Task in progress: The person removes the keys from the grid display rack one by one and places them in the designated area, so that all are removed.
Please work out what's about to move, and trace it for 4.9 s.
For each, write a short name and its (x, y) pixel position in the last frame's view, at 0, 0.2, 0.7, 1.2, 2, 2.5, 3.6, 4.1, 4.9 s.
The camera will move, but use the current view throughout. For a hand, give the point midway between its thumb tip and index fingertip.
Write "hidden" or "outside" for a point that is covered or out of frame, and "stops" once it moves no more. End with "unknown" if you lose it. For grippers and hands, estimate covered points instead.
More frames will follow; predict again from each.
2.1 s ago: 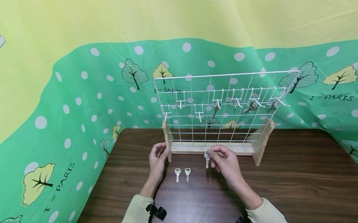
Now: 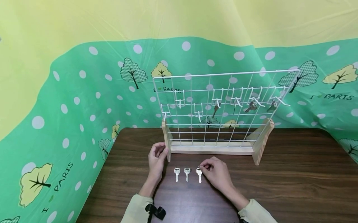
right hand: (206, 168) (206, 169) (206, 171) (205, 175) (204, 174) (205, 173) (208, 163) (210, 157) (216, 150)

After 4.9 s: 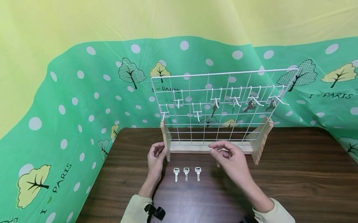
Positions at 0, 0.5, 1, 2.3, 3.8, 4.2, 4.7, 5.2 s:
silver key: (215, 108) (215, 108) (215, 108) (213, 116) (218, 135) (215, 145) (215, 154) (214, 156)
right hand: (215, 150) (219, 134) (220, 121) (219, 114) (225, 133) (221, 142) (221, 150) (222, 154)

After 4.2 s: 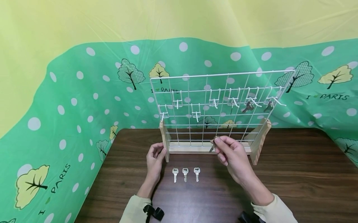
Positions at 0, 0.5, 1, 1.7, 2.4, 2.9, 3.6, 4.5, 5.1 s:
silver key: (214, 145) (214, 154) (213, 157) (206, 167) (205, 172) stops
right hand: (220, 142) (219, 150) (220, 154) (214, 164) (211, 168) (213, 169) (212, 172) (211, 173) (212, 169)

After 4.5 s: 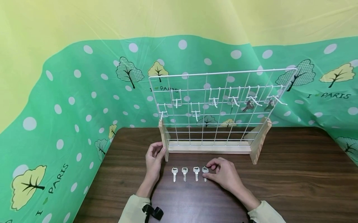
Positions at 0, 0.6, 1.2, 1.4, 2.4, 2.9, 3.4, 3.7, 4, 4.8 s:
right hand: (211, 173) (212, 168) (214, 161) (216, 158) (229, 146) (235, 139) (240, 123) (238, 114) (238, 108) (239, 107)

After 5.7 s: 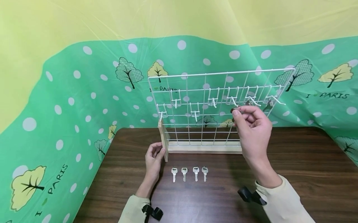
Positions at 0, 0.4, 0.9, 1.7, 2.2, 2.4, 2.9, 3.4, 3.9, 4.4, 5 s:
silver key: (233, 113) (230, 121) (232, 137) (228, 154) (224, 159) (222, 161) (217, 167) (216, 170) (215, 173) stops
right hand: (241, 110) (239, 119) (240, 133) (235, 150) (232, 153) (228, 156) (223, 163) (222, 165) (222, 168) stops

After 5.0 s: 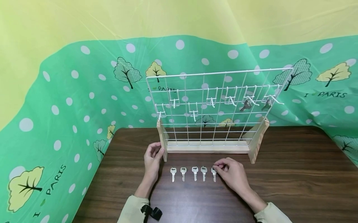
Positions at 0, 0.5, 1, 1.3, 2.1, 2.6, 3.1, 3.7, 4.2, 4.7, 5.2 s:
silver key: (246, 105) (246, 105) (246, 105) (246, 105) (246, 105) (246, 105) (246, 105) (246, 108) (245, 113) (246, 114) (248, 115)
right hand: (221, 168) (222, 166) (223, 162) (225, 157) (243, 136) (255, 119) (255, 109) (255, 107) (257, 108) (256, 107) (258, 109)

